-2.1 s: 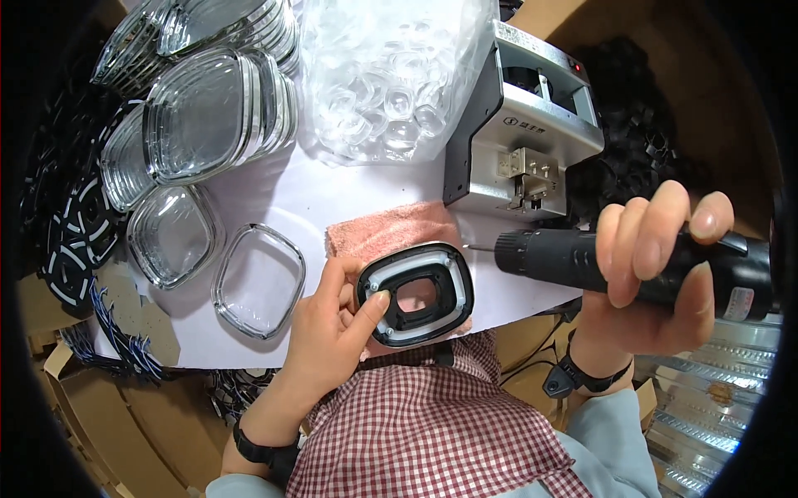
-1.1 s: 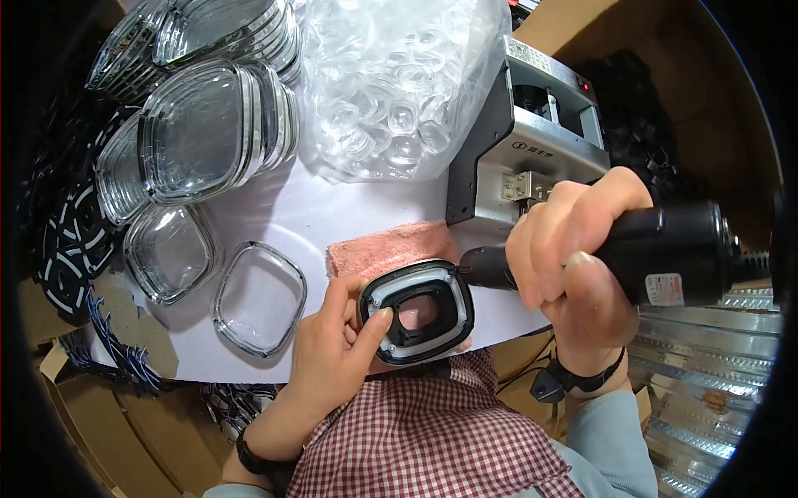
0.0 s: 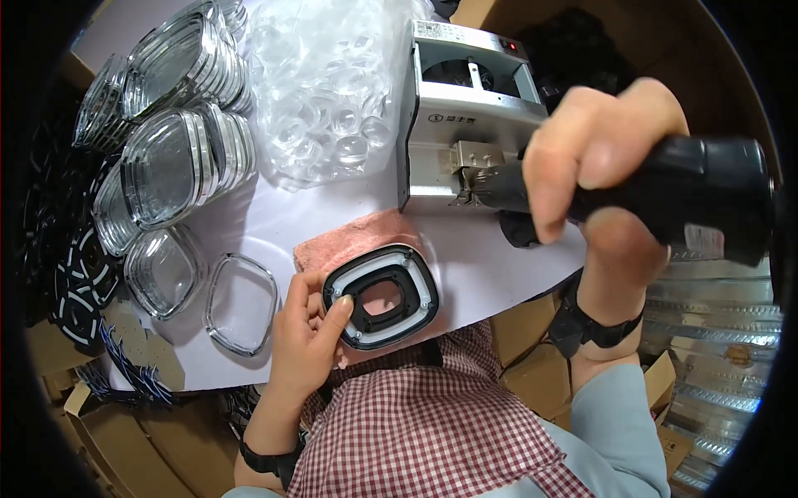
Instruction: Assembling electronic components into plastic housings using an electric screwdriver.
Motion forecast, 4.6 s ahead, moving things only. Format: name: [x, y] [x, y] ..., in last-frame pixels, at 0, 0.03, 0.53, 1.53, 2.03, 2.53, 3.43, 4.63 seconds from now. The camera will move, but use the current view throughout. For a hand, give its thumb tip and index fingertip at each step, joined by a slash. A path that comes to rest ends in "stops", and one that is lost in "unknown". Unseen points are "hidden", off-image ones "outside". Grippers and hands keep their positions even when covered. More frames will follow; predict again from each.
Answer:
black electric screwdriver: [623, 190] [624, 179] [581, 301] [529, 351] [614, 203] [493, 291] [262, 329] [479, 292]
left hand: [346, 301]/[335, 286] [345, 301]/[334, 287] [346, 296]/[335, 282] [350, 300]/[336, 284] [351, 302]/[338, 283] [362, 302]/[342, 290] stops
right hand: [622, 158]/[611, 97] [614, 141]/[600, 84] [653, 304]/[643, 238] [511, 396]/[549, 328] [619, 189]/[633, 124] [639, 331]/[646, 214] [249, 372]/[267, 262] [595, 350]/[606, 148]

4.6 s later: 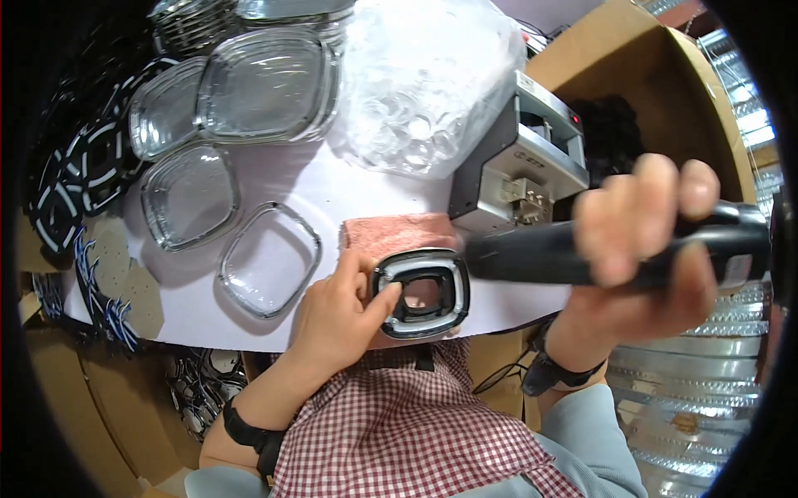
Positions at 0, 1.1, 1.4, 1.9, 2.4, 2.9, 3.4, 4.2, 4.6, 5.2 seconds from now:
black electric screwdriver: [620, 253] [529, 398] [501, 402] [463, 426] [578, 411] [587, 323] [569, 317] [584, 297] [557, 277] [531, 294]
black and chrome lamp housing: [420, 293] [423, 290] [423, 291] [425, 292] [424, 286] [400, 265] [383, 261] [404, 293] [419, 296] [419, 296]
left hand: [390, 291]/[369, 275] [396, 287]/[370, 278] [397, 287]/[372, 277] [397, 287]/[372, 275] [394, 287]/[372, 274] [361, 262]/[370, 279] [352, 268]/[381, 284] [371, 291]/[356, 270] [365, 251]/[350, 226] [390, 164]/[381, 138]
right hand: [674, 267]/[676, 204] [548, 461]/[601, 409] [501, 470]/[553, 425] [431, 483]/[471, 455] [609, 478]/[654, 439] [601, 310]/[598, 291] [575, 306]/[569, 286] [572, 277]/[573, 270] [539, 278]/[549, 254] [506, 306]/[517, 285]

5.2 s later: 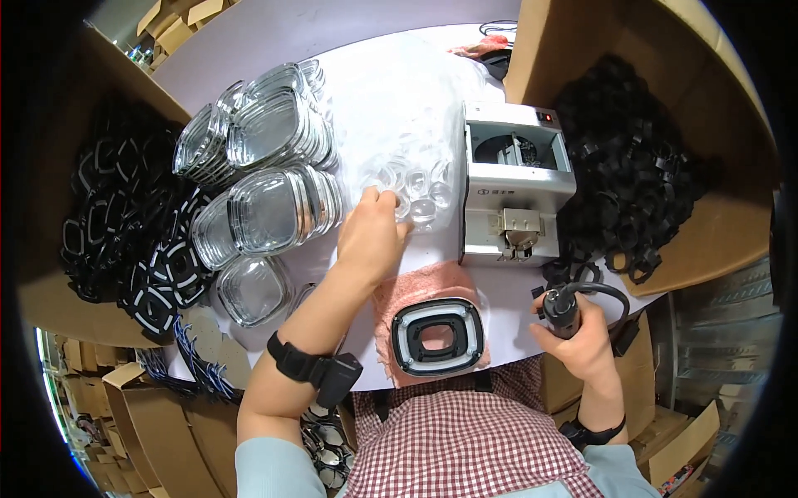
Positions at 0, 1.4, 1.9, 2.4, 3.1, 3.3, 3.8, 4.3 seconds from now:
black electric screwdriver: [562, 314] [550, 319] [550, 323] [549, 322] [578, 349] [557, 362] [519, 326] [501, 327]
small clear lens: hidden [432, 301] [440, 340] stops
small black retaining ring: [541, 296] [530, 301] [530, 301] [529, 301] [525, 340] [501, 356] [443, 336] [436, 336]
left hand: [405, 224]/[391, 204] [431, 295]/[419, 284] [436, 333]/[428, 325] [433, 333]/[422, 321] [439, 339]/[431, 281] [493, 391]/[505, 325] [442, 362]/[445, 321] [432, 362]/[436, 320]
right hand: [537, 331]/[546, 307] [523, 338]/[534, 311] [523, 340]/[532, 307] [523, 341]/[532, 307] [554, 377]/[542, 340] [541, 395]/[522, 353] [490, 349]/[491, 317] [477, 348]/[489, 313]

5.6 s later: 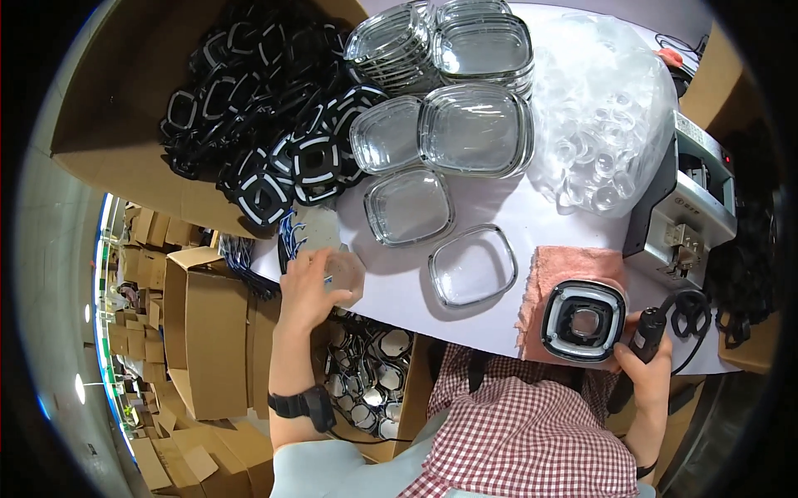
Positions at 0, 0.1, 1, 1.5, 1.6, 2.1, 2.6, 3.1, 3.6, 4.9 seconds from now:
black electric screwdriver: [638, 352] [640, 351] [646, 349] hidden [766, 307] [752, 309] [742, 347] [736, 343] [718, 330] [708, 293]
octagonal circuit board with wires: [343, 278] [343, 279] [389, 327] [558, 342] [558, 339] [528, 315] [553, 294] [571, 323] [584, 321] [585, 317]
left hand: [344, 293]/[330, 257] [342, 293]/[333, 255] [367, 307]/[359, 303] [536, 332]/[530, 330] [534, 327]/[528, 324] [498, 294]/[491, 296] [519, 279]/[515, 263] [540, 311]/[531, 290] [556, 312]/[545, 292] [565, 306]/[553, 287]

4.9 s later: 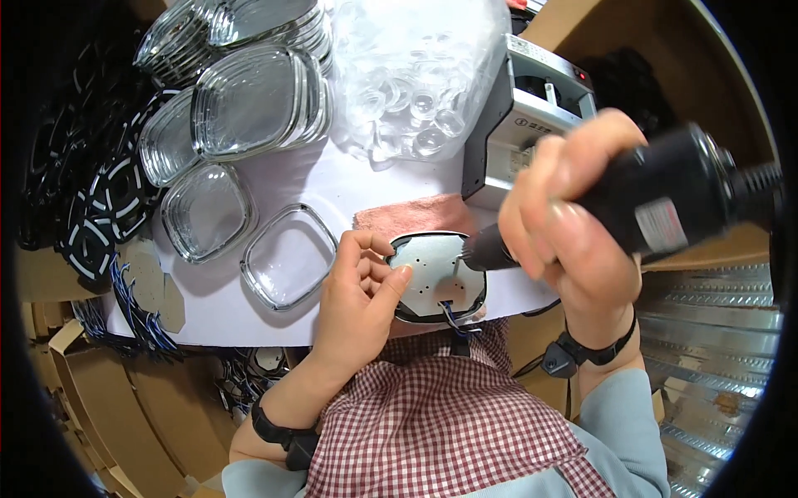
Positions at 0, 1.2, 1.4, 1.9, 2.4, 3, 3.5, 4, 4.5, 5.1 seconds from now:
black electric screwdriver: [598, 214] [677, 182] [659, 173] [594, 294] [489, 287] [446, 307] [491, 275] [500, 275] [447, 393] [506, 367]
black and chrome lamp housing: [435, 276] [430, 281] [430, 282] [441, 274] [441, 277] [448, 276] [449, 273] [453, 272] stops
left hand: [407, 270]/[387, 253] [400, 283]/[385, 259] [430, 310]/[409, 240] [447, 319]/[432, 237] [450, 311]/[426, 229] [451, 320]/[419, 227] [450, 327]/[420, 231] [453, 321]/[420, 236] [449, 317]/[420, 237] [457, 326]/[421, 235]
right hand: [551, 208]/[567, 165] [668, 162]/[674, 122] [653, 154]/[656, 120] [670, 317]/[655, 214] [440, 340]/[465, 215] [434, 338]/[453, 255] [527, 274]/[512, 194] [542, 279]/[527, 204] [407, 438]/[426, 381] [552, 452]/[575, 323]

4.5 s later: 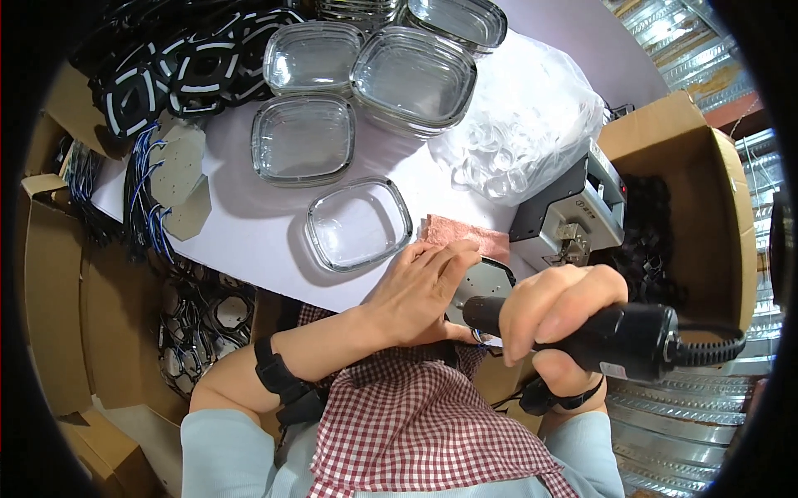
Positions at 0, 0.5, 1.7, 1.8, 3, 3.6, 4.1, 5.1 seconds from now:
black electric screwdriver: [574, 330] [600, 320] [602, 312] [602, 309] [601, 294] [584, 342] [589, 328] [583, 321]
left hand: [463, 332]/[477, 255] [470, 340]/[479, 254] [477, 341]/[479, 253] [477, 341]/[480, 253] [472, 342]/[477, 260] [461, 337]/[472, 249] [471, 343]/[479, 258] [456, 343]/[477, 251]
right hand: [527, 373]/[553, 327] [632, 360]/[633, 301] [636, 330]/[634, 284] [639, 322]/[634, 278] [620, 300]/[617, 255] [547, 373]/[585, 339] [612, 353]/[612, 306] [590, 340]/[597, 287]

